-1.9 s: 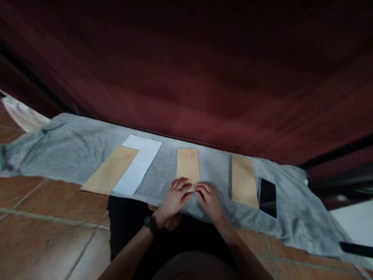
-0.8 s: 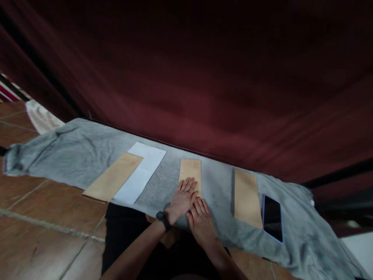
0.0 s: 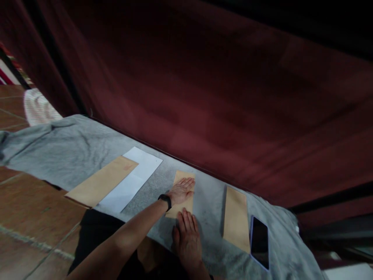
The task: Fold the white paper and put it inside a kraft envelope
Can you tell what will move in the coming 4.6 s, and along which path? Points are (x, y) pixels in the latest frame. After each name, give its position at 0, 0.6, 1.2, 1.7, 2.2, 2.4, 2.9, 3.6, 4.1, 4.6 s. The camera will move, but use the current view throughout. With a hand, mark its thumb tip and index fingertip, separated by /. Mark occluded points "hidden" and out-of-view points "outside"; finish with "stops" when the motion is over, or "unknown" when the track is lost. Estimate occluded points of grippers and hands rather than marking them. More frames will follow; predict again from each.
left hand: (192, 192)/(195, 184) (190, 216)/(194, 211) (180, 221)/(188, 215) (180, 219)/(186, 215) (182, 219)/(186, 214) (181, 217)/(185, 215) (181, 215)/(183, 213) (175, 215)/(172, 216) (177, 211)/(183, 201) (178, 210)/(183, 198)
right hand: (178, 229)/(178, 214) (189, 195)/(186, 186) (185, 187)/(187, 178) (183, 202)/(180, 191) (185, 221)/(184, 208) (188, 218)/(185, 207) (188, 217)/(187, 205) (193, 210)/(188, 205) (188, 186)/(191, 177) (183, 198)/(184, 187)

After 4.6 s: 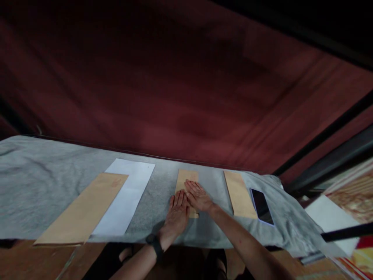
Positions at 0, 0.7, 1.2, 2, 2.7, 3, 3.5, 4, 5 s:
kraft envelope: (187, 191) (188, 192) (187, 192) (190, 191) (188, 192) (188, 192) (188, 191) (192, 187) (195, 186)
left hand: (187, 207)/(187, 195) (186, 200)/(192, 196) (196, 185)/(199, 177) (193, 201)/(195, 197) (186, 212)/(191, 199) (184, 213)/(185, 198) (179, 213)/(176, 188) (187, 193)/(183, 183) (187, 198)/(183, 183)
right hand: (188, 194)/(186, 184) (192, 219)/(186, 209) (191, 212)/(185, 208) (193, 212)/(190, 215) (197, 195)/(192, 187) (193, 189)/(193, 179) (183, 223)/(181, 202) (193, 206)/(192, 189) (206, 195)/(206, 184)

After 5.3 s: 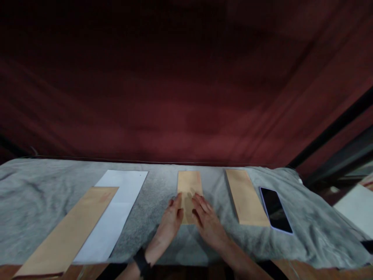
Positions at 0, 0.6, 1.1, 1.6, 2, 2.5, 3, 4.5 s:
left hand: (179, 212)/(182, 196) (193, 196)/(191, 184) (196, 189)/(198, 179) (201, 214)/(205, 200) (208, 248)/(211, 224) (203, 229)/(207, 225) (201, 190)/(201, 179) (200, 230)/(204, 219)
right hand: (196, 216)/(192, 201) (188, 230)/(187, 210) (191, 240)/(182, 233) (207, 200)/(197, 220) (203, 204)/(198, 208) (206, 216)/(198, 211) (205, 222)/(203, 195) (212, 205)/(204, 196)

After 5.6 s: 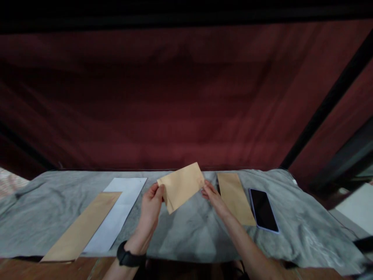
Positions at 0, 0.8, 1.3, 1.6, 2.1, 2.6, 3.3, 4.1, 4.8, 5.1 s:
kraft envelope: (182, 186) (186, 201) (179, 194) (181, 196) (181, 198) (184, 197) (185, 197) (184, 193) (187, 192) (186, 198)
right hand: (204, 187)/(204, 182) (207, 188)/(205, 183) (184, 215)/(182, 200) (179, 242)/(179, 219) (180, 243)/(185, 220) (176, 245)/(185, 220) (177, 246)/(192, 221) (181, 228)/(191, 208) (195, 215)/(189, 204) (196, 222)/(190, 215)

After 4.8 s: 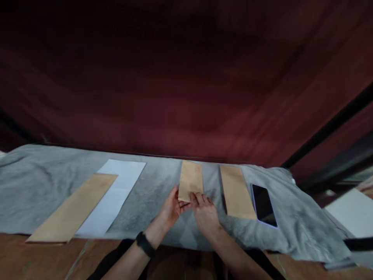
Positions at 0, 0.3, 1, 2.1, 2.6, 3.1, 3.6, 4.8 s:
kraft envelope: (191, 182) (191, 188) (193, 191) (194, 188) (230, 177) (234, 190) (237, 191) (237, 191)
white paper sheet: (112, 194) (112, 194) (112, 194) (112, 194) (112, 194) (112, 194) (110, 196) (133, 193)
left hand: (178, 186)/(188, 190) (188, 199)/(189, 187) (197, 236)/(194, 206) (182, 209)/(179, 190) (185, 202)/(189, 196) (177, 209)/(180, 204) (142, 204)/(148, 196) (115, 204)/(116, 200)
right hand: (197, 205)/(191, 194) (197, 212)/(191, 205) (198, 225)/(193, 213) (193, 221)/(194, 205) (234, 200)/(225, 200) (233, 207)/(230, 215) (205, 218)/(207, 217) (146, 190)/(149, 190)

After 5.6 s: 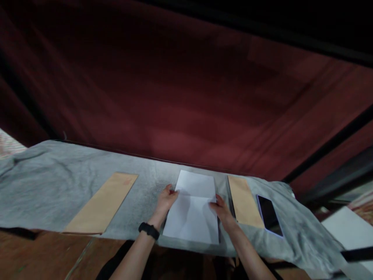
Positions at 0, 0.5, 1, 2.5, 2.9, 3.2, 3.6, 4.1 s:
right hand: (209, 205)/(211, 196) (215, 203)/(211, 196) (199, 204)/(197, 194) (204, 204)/(206, 193) (208, 221)/(213, 207) (219, 229)/(224, 215) (208, 232)/(208, 216) (208, 222)/(209, 208)

